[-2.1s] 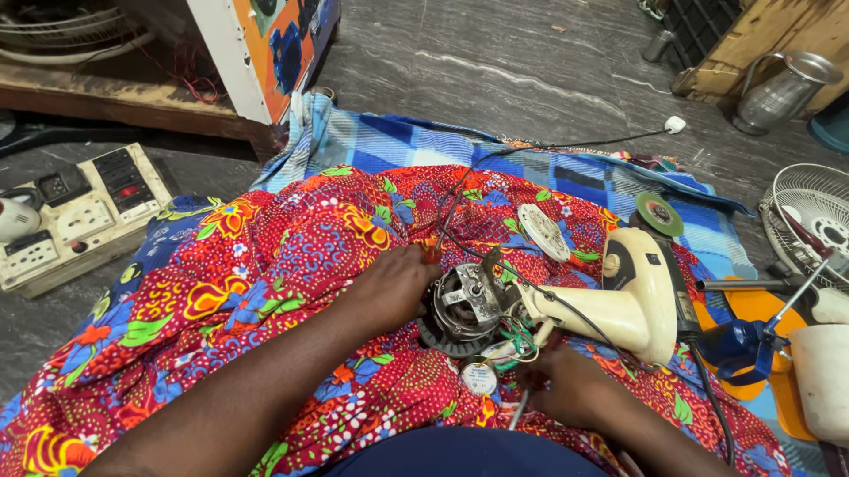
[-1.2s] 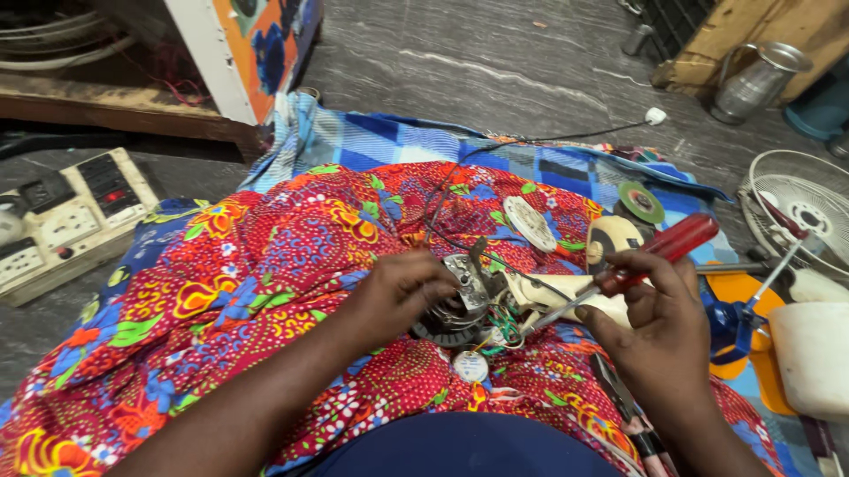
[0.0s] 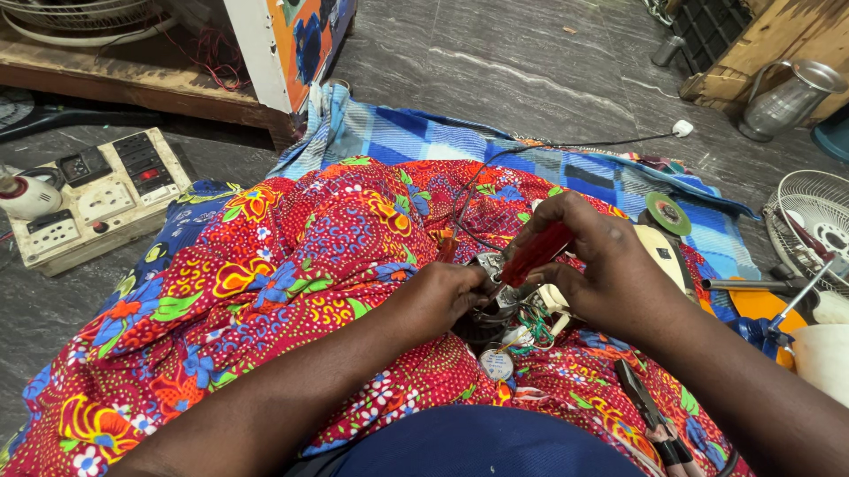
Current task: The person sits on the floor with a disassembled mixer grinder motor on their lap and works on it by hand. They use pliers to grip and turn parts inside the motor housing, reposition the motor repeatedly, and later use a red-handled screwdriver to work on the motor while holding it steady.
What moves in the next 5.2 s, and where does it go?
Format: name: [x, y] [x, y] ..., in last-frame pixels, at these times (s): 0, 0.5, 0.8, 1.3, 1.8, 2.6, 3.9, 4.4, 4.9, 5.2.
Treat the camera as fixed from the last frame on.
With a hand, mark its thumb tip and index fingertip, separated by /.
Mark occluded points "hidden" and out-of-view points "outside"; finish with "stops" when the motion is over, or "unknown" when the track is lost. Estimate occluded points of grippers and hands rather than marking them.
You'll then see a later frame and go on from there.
red-handled screwdriver: [517, 269] [516, 281] [518, 276] [515, 282] stops
left hand: [484, 304]/[487, 296] [478, 311]/[490, 303] [481, 306]/[489, 298] [481, 327]/[490, 306] [476, 323]/[486, 307] [477, 326]/[488, 308] [475, 323]/[483, 307] stops
right hand: [532, 273]/[537, 226] [544, 284]/[523, 248] [561, 275]/[537, 236] [537, 285]/[526, 245] [517, 302]/[522, 277] [520, 289]/[504, 243] [524, 281]/[519, 266] [520, 284]/[507, 259] [521, 275]/[518, 255] [527, 279]/[528, 258]

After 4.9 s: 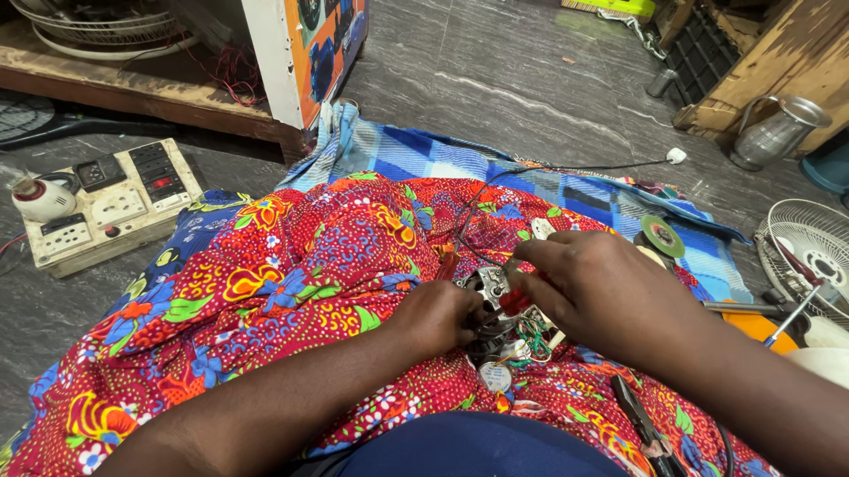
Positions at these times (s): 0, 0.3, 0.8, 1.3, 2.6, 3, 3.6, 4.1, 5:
right hand: [521, 289]/[519, 269] [527, 292]/[528, 273] [514, 306]/[517, 285] [513, 298]/[494, 272] [522, 298]/[510, 273] [522, 287]/[509, 246] [521, 295]/[514, 265] [513, 300]/[518, 287] [508, 310]/[514, 288]

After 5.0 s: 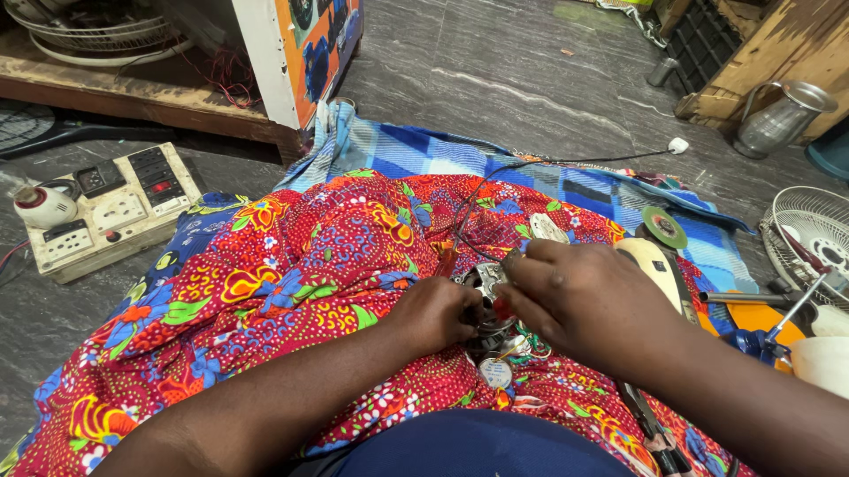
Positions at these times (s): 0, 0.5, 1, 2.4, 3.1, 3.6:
right hand: [507, 306]/[511, 283] [519, 300]/[497, 256] [513, 292]/[512, 274] [517, 303]/[499, 286] [516, 283]/[512, 267] [519, 298]/[498, 268]

